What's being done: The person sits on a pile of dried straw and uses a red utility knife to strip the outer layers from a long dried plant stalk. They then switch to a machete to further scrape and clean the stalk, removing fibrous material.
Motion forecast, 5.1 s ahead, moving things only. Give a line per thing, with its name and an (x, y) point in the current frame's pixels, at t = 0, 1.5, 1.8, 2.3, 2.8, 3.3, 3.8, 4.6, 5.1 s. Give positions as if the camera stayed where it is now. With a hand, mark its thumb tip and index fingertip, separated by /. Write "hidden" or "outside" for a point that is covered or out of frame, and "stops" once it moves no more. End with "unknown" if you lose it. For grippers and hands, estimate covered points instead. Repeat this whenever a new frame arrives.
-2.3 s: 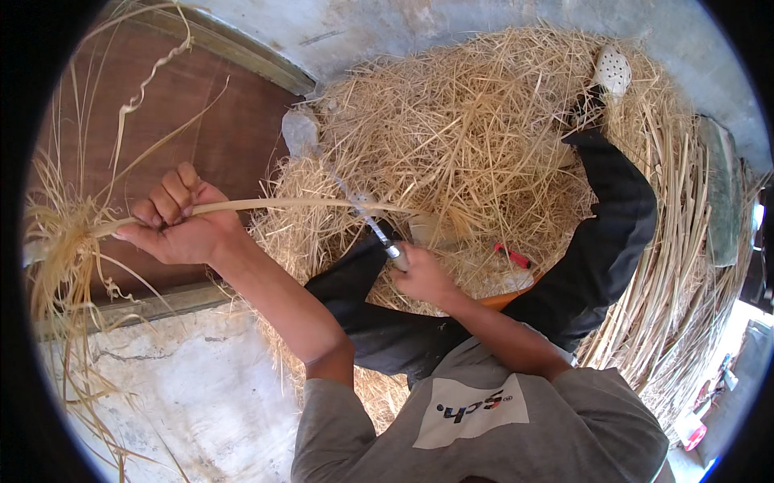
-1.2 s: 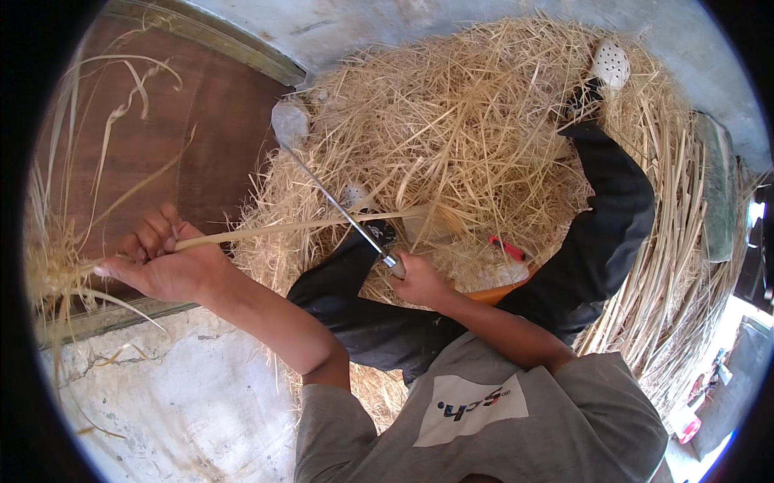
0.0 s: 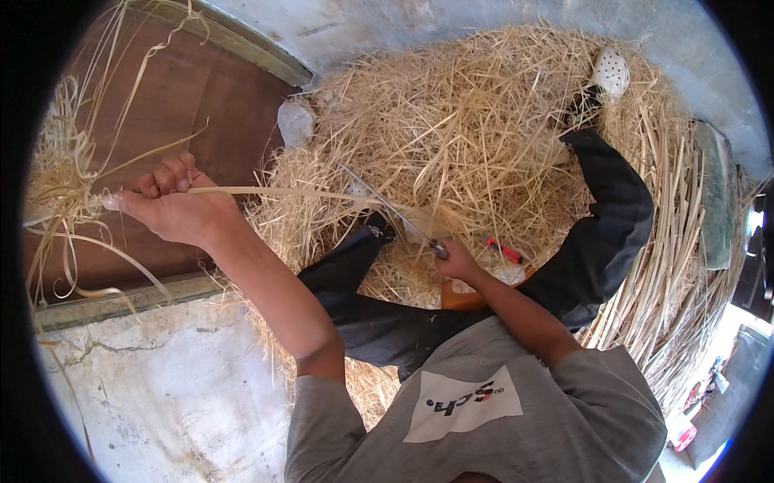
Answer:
long dried plant stalk: (224, 190) (227, 223) (222, 218) (223, 212) (220, 220) (225, 217) (218, 222) (218, 220) (219, 215)
machete with long steel blade: (397, 213) (370, 210) (350, 202) (354, 202) (307, 212) (325, 203) (355, 210) (333, 212) (387, 209)
left hand: (106, 203)/(157, 203) (116, 270)/(156, 252) (117, 266)/(157, 247) (117, 266)/(156, 240) (117, 264)/(155, 245) (120, 271)/(158, 248) (119, 277)/(156, 248) (118, 271)/(157, 244) (113, 263)/(153, 241)
right hand: (438, 261)/(432, 248) (398, 268)/(398, 256) (387, 264)/(388, 249) (395, 264)/(393, 253) (367, 277)/(365, 262) (373, 270)/(372, 260) (403, 270)/(403, 262) (384, 275)/(384, 259) (417, 258)/(414, 248)

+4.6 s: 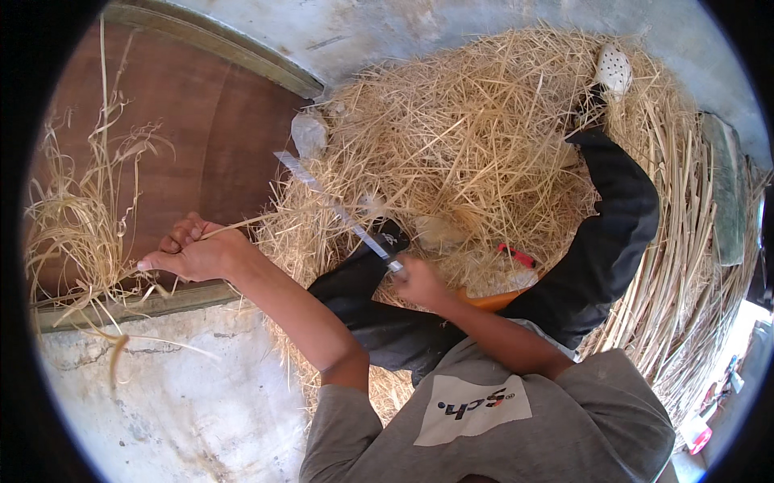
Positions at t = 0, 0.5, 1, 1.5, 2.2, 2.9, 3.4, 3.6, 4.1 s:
machete with long steel blade: (347, 219) (401, 215) (426, 224) (451, 229) (403, 223) (417, 220) (431, 223) (367, 233) (365, 218)
left hand: (137, 272)/(175, 247) (132, 265)/(171, 245) (134, 270)/(172, 250) (136, 266)/(173, 245) (138, 282)/(174, 267) (139, 277)/(176, 257) (139, 254)/(171, 239) (141, 261)/(173, 249) (141, 278)/(176, 267)
right hand: (397, 280)/(397, 264) (430, 263)/(428, 253) (448, 269)/(450, 261) (473, 270)/(474, 264) (425, 271)/(427, 260) (443, 266)/(445, 257) (450, 266)/(452, 260) (407, 277)/(408, 265) (406, 279)/(408, 268)

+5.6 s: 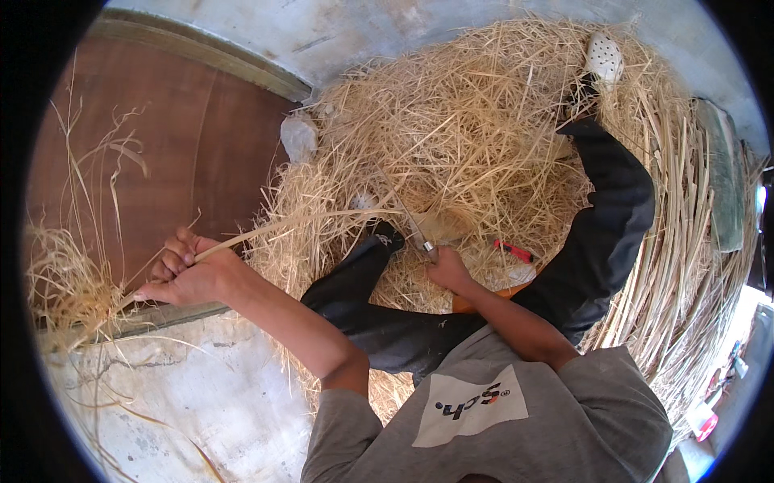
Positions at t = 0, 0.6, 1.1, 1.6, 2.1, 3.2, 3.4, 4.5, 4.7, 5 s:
long dried plant stalk: (227, 244) (230, 253) (231, 245) (231, 249) (233, 245) (230, 247) (228, 250) (228, 250) (227, 249) (228, 265)
machete with long steel blade: (406, 215) (345, 213) (364, 211) (332, 216) (361, 209) (371, 212) (403, 216) (444, 224) (439, 222) (381, 220)
left hand: (137, 302)/(170, 279) (139, 306)/(175, 286) (138, 298)/(176, 280) (141, 306)/(177, 286) (141, 305)/(179, 286) (141, 306)/(174, 283) (143, 310)/(174, 287) (146, 306)/(172, 284) (144, 304)/(172, 284) (147, 316)/(174, 296)
right hand: (424, 266)/(426, 254) (391, 276)/(391, 258) (402, 274)/(403, 260) (390, 275)/(389, 261) (400, 270)/(399, 255) (408, 265)/(408, 253) (423, 264)/(422, 257) (468, 259)/(469, 255) (460, 259)/(461, 255) (424, 264)/(422, 258)

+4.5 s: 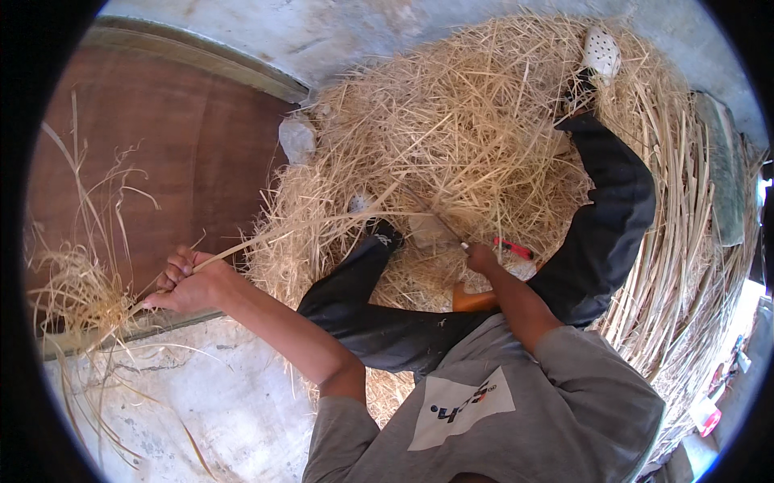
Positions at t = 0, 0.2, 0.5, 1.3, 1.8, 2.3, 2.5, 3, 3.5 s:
long dried plant stalk: (226, 254) (225, 253) (226, 268) (226, 284) (226, 281) (226, 276) (256, 282) (127, 320) (145, 314)
machete with long steel blade: (443, 222) (437, 220) (379, 220) (403, 225) (421, 228) (440, 218) (437, 216) (456, 172) (491, 161)
left hand: (146, 310)/(171, 288) (144, 308)/(171, 288) (147, 320)/(174, 300) (155, 334)/(178, 314) (153, 328)/(174, 306) (169, 301)/(201, 286) (279, 266)/(301, 259) (62, 308)/(78, 277) (139, 340)/(134, 335)
right hand: (468, 257)/(469, 254) (459, 258)/(460, 253) (423, 263)/(421, 258) (435, 264)/(433, 252) (447, 264)/(449, 257) (464, 260)/(465, 258) (461, 256)/(462, 258) (466, 222)/(470, 224) (479, 206)/(483, 211)

